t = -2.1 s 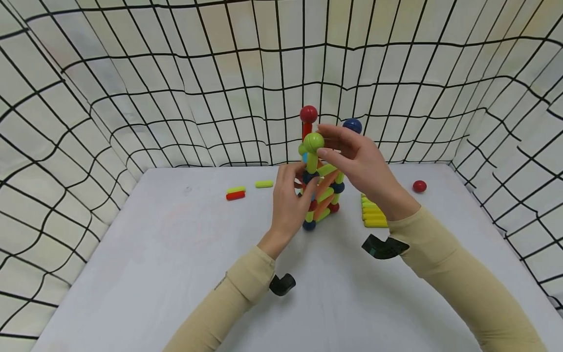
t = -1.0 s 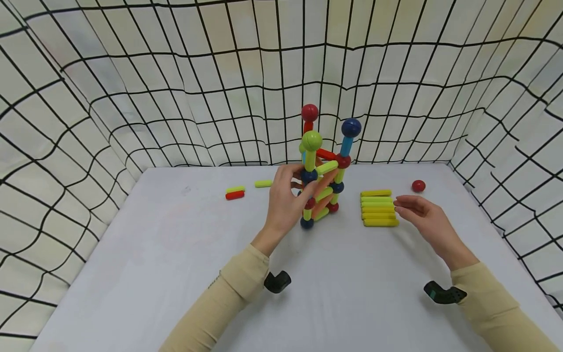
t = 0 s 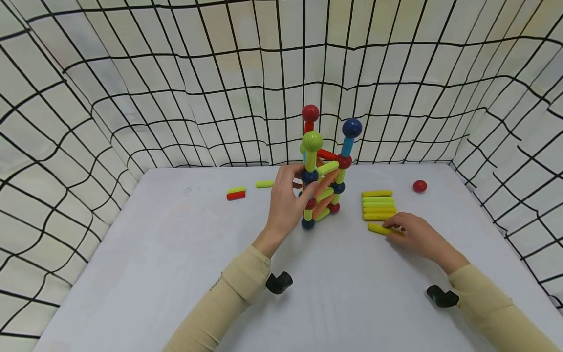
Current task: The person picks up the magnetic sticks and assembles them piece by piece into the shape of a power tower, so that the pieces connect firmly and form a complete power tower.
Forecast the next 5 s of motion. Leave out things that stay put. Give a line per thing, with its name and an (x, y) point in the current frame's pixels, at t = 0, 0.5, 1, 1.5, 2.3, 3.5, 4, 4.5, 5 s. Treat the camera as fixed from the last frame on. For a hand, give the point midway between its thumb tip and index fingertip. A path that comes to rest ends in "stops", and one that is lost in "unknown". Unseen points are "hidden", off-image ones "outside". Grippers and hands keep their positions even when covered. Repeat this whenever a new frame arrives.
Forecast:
long yellow magnetic stick: (385, 231) (377, 219) (361, 175) (343, 159) (339, 154) (325, 144) stops
left hand: (302, 175) (305, 178) (314, 182) (314, 182) (311, 181) (277, 155) (296, 179) (294, 164) (291, 155)
right hand: (374, 232) (363, 215) (350, 171) (333, 157) (329, 153) (328, 180) (339, 161) (349, 165) (370, 205)

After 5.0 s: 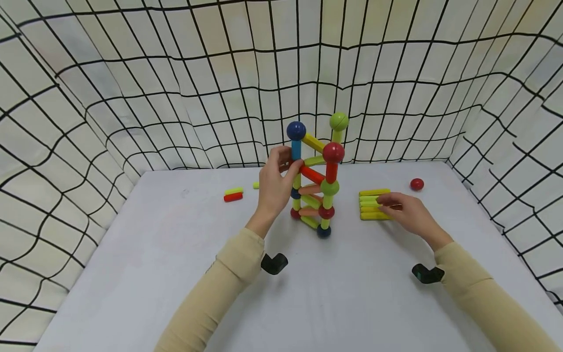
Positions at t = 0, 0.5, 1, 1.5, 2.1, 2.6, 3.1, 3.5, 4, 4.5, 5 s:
long yellow magnetic stick: (376, 216) (377, 219) (359, 172) (339, 147) (335, 141) (316, 149) stops
left hand: (286, 156) (285, 159) (284, 158) (284, 158) (284, 158) (285, 160) (292, 178) (303, 183) (288, 167) stops
right hand: (367, 204) (366, 221) (347, 173) (328, 154) (324, 156) (326, 180) (338, 165) (334, 161) (359, 191) (368, 214) (370, 214)

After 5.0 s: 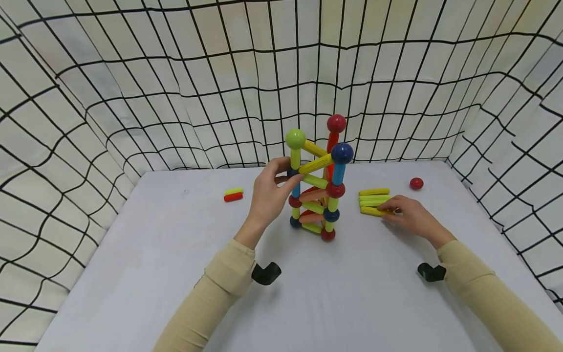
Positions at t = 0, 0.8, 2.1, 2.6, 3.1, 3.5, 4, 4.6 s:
long yellow magnetic stick: (376, 212) (358, 171) (337, 143) (337, 141) (334, 173) stops
left hand: (287, 169) (287, 169) (287, 170) (286, 171) (286, 184) (287, 173) (262, 169) (223, 193)
right hand: (370, 213) (348, 171) (329, 160) (329, 159) (325, 169) (328, 173) (334, 192) (335, 196)

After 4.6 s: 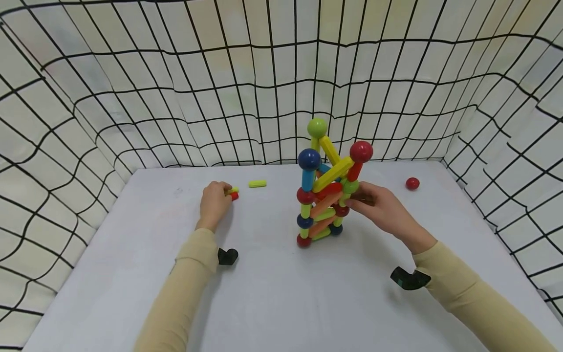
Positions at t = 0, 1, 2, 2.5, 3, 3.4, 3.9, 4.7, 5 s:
short red magnetic stick: (232, 197) (277, 165) (315, 143) (326, 133) stops
short lime magnetic stick: (258, 184) (258, 184) (258, 184) (258, 184) (258, 184) (258, 184) (258, 184) (263, 195) (281, 175)
left hand: (218, 192) (265, 162) (297, 140) (288, 181) (291, 185) (282, 162) (257, 165) (255, 191) (270, 173)
right hand: (332, 196) (333, 196) (333, 197) (336, 197) (332, 199) (315, 208) (333, 183) (337, 177) (337, 177)

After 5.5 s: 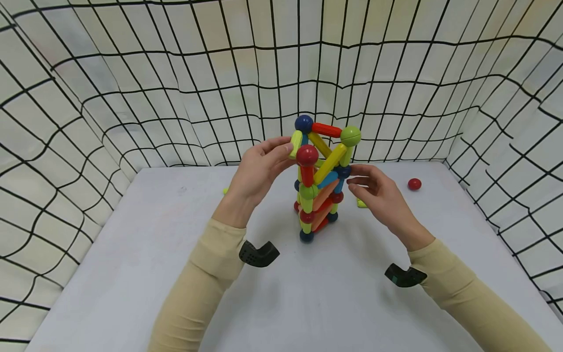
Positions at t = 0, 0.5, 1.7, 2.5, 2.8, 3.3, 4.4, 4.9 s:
short lime magnetic stick: (296, 143) (302, 137) (316, 125) stops
short lime magnetic stick: (226, 191) (226, 191) (226, 191) (226, 191) (234, 194) (242, 197) (298, 136) (303, 133)
left hand: (281, 143) (287, 136) (290, 184) (268, 162) (233, 177) (231, 196) (281, 133) (285, 134)
right hand: (338, 177) (338, 177) (336, 174) (321, 184) (335, 165) (331, 164) (326, 161) (327, 161)

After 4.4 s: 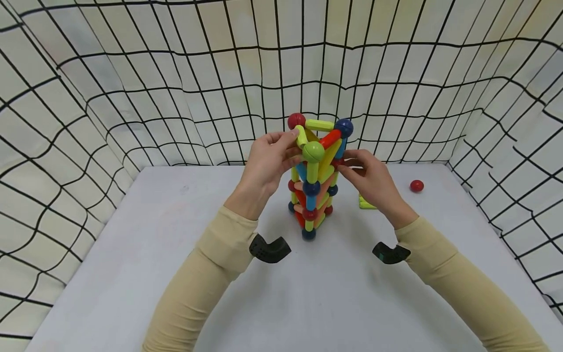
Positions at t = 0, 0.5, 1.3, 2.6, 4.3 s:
long lime magnetic stick: (368, 205) (368, 205) (368, 205) (368, 205) (318, 95)
left hand: (284, 134) (288, 134) (301, 146) (290, 176) unknown
right hand: (328, 162) (329, 162) (329, 163) (364, 197) (307, 99)

